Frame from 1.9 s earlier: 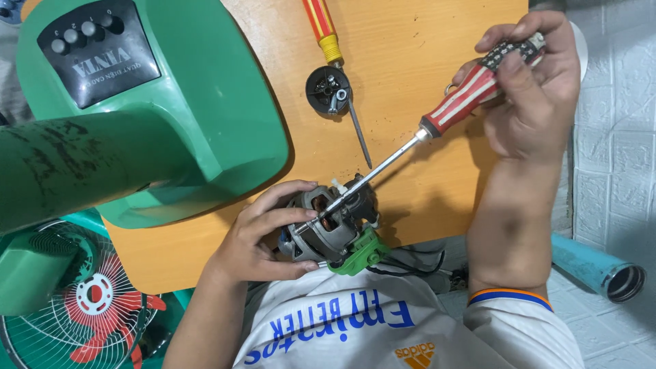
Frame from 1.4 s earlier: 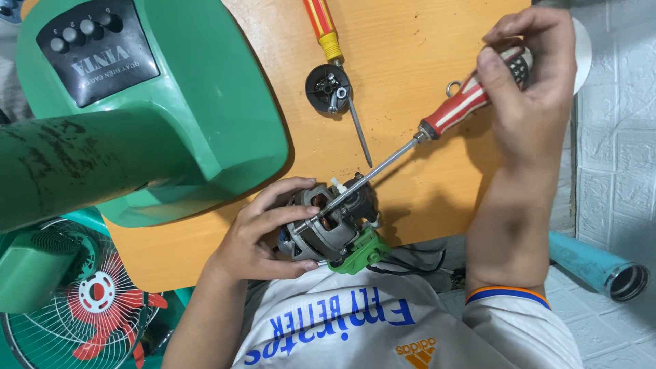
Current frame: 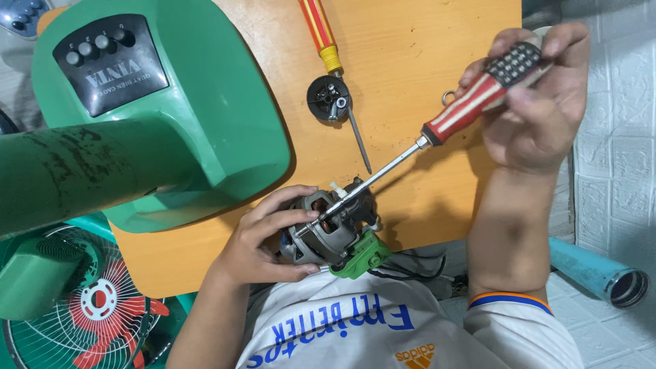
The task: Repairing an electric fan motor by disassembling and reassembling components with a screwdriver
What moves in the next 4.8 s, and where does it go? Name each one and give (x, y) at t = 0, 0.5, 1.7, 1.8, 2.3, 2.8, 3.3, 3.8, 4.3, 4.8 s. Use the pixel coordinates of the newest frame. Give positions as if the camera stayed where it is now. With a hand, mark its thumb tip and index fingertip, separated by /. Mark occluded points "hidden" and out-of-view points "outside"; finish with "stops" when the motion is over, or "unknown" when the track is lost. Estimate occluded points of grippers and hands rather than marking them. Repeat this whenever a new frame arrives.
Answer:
stars-and-stripes screwdriver: (432, 135) (427, 131) (435, 138) (427, 132) (428, 128) (439, 142) (429, 131) (470, 111) (485, 99) (481, 93)
fan motor with green bracket: (329, 229) (330, 229) (330, 228) (330, 228) (333, 228) (331, 226) (337, 224) (339, 224) stops
long motor screw: (308, 228) (308, 227) (308, 227) (308, 227) (310, 226) (308, 225) (309, 227) (318, 203) (326, 192) (326, 161)
left hand: (316, 271)/(317, 219) (315, 271)/(316, 221) (316, 269)/(317, 219) (315, 269)/(316, 219) (318, 270)/(322, 222) (315, 269)/(315, 217) (316, 235)/(318, 211) (313, 222)/(315, 214) (314, 211)/(331, 207) (321, 210)/(317, 208)
right hand: (512, 88)/(548, 47) (511, 86)/(549, 22) (540, 70)/(516, 35) (532, 53)/(494, 49) (490, 80)/(526, 21) (510, 115)/(563, 72) (503, 91)/(541, 41) (565, 64)/(600, 23) (575, 56)/(602, 20) (566, 56)/(594, 20)

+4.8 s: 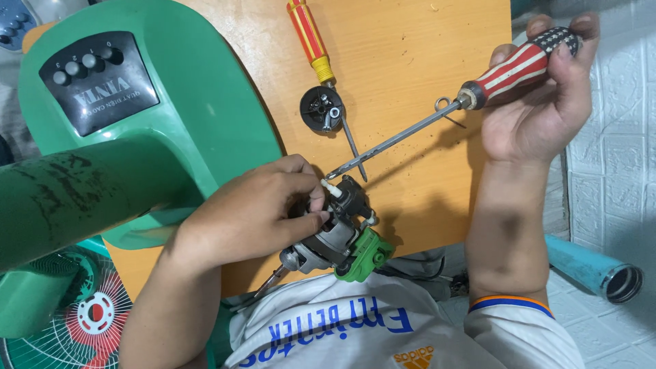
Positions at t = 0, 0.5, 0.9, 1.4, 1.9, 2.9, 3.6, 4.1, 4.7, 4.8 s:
stars-and-stripes screwdriver: (472, 96) (503, 71) (546, 66) (533, 73) (524, 90) (428, 142) stops
fan motor with green bracket: (332, 232) (332, 232) (332, 232) (332, 232) (332, 232) (316, 215) stops
long motor screw: (317, 173) (316, 141) (315, 115) stops
left hand: (314, 221)/(310, 218) (327, 211)/(319, 206) (304, 124)/(297, 114) (307, 122)/(315, 106) (299, 203)/(295, 174) (332, 244)/(285, 191) (334, 246)/(293, 196) stops
right hand: (554, 59)/(581, 22) (589, 52)/(607, 22) (609, 48)/(605, 28) (611, 50)/(607, 23) (605, 48)/(588, 21) (503, 66)/(521, 29) (500, 69)/(514, 29) (503, 70)/(518, 32) (502, 70)/(513, 49) (503, 70)/(515, 48)

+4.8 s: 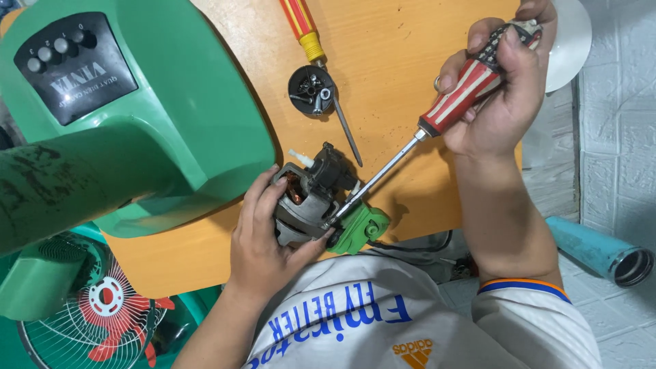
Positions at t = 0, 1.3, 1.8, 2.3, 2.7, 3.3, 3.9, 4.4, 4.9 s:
stars-and-stripes screwdriver: (428, 127) (435, 139) (430, 132) (432, 135) (430, 136) (424, 136) (423, 127) (424, 135) (443, 153)
left hand: (328, 235)/(282, 179) (325, 237)/(288, 178) (324, 234)/(279, 178) (324, 232)/(281, 175) (324, 235)/(282, 178) (323, 234)/(282, 177) (324, 233)/(290, 175) (320, 232)/(290, 177) (319, 237)/(297, 182)
right hand: (513, 39)/(528, 12) (556, 58)/(568, 14) (547, 44)/(546, 13) (553, 53)/(556, 17) (553, 56)/(558, 13) (549, 69)/(558, 1) (518, 69)/(519, 14) (497, 73)/(503, 41) (499, 159)/(501, 126)

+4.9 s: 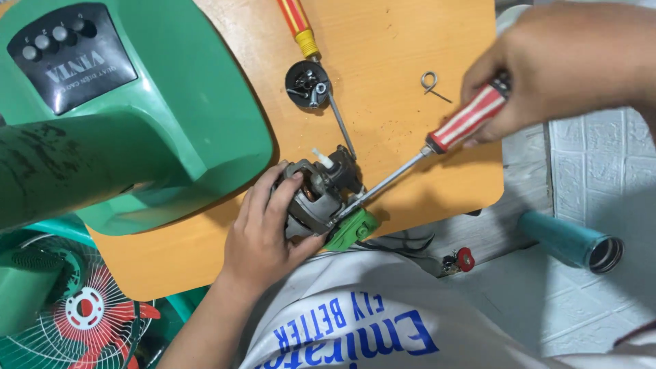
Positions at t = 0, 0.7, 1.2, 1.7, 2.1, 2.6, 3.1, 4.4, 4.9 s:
stars-and-stripes screwdriver: (436, 144) (451, 158) (453, 174) (455, 182) (439, 179) (476, 219) (468, 232) (472, 256) (476, 234)
fan motor with green bracket: (320, 200) (321, 201) (320, 201) (318, 203) (302, 208) (308, 209) (302, 221) (315, 226) (325, 216)
left hand: (319, 231)/(297, 174) (318, 231)/(297, 174) (319, 234)/(296, 178) (322, 243)/(300, 183) (315, 236)/(267, 177) (319, 238)/(280, 175) (320, 259)/(273, 195) (327, 264)/(289, 201) (336, 250)/(305, 181)
right hand: (489, 146)/(489, 116) (515, 132)/(508, 108) (494, 185)/(503, 134) (500, 156)/(503, 140) (456, 132)/(488, 135) (510, 232)/(519, 200) (560, 222)/(583, 180) (566, 282)/(539, 221) (547, 263)/(524, 197)

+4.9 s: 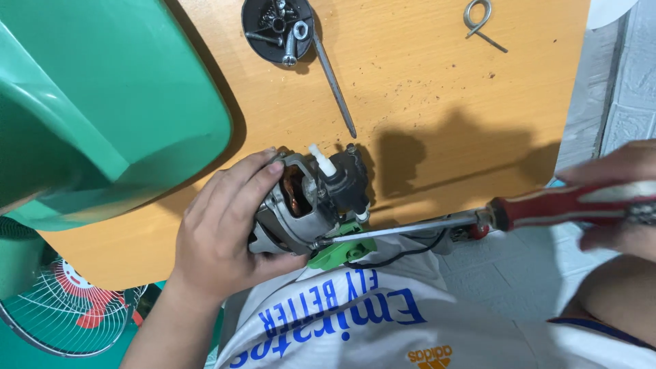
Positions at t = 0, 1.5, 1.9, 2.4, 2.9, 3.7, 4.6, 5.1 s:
stars-and-stripes screwdriver: (497, 215) (502, 232) (485, 223) (566, 233) (530, 211) (524, 209) (551, 230) (531, 302)
fan motor with green bracket: (305, 208) (305, 211) (299, 215) (300, 216) (306, 214) (300, 211) (293, 305) (321, 283)
left hand: (319, 248)/(278, 164) (307, 251)/(291, 185) (291, 271)/(259, 176) (250, 252)/(253, 186) (258, 249)/(251, 188) (322, 251)/(275, 181) (270, 350)/(245, 317) (303, 325)/(289, 347)
right hand: (580, 256)/(568, 176) (535, 241)/(544, 193) (503, 214)/(522, 190) (531, 230)/(556, 203) (505, 224)/(527, 188) (551, 248)/(586, 225) outside outside

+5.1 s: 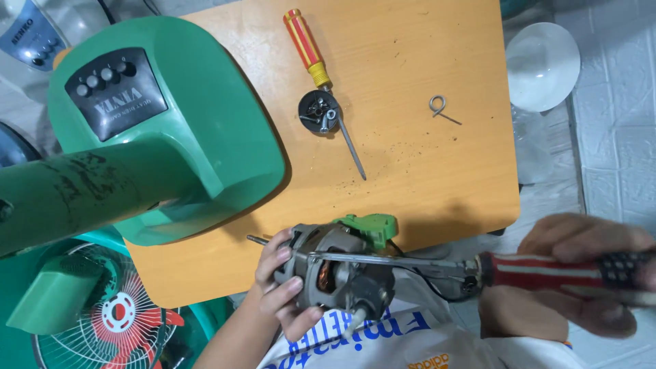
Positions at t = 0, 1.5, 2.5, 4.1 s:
stars-and-stripes screwdriver: (484, 270) (517, 286) (534, 302) (579, 326)
fan motor with green bracket: (336, 269) (364, 243) (368, 239) (375, 242)
left hand: (322, 307)/(314, 309) (359, 262)/(339, 214) (360, 274)/(364, 200) (362, 279)/(373, 210)
right hand: (609, 312)/(634, 272) (625, 328)/outside outside outside

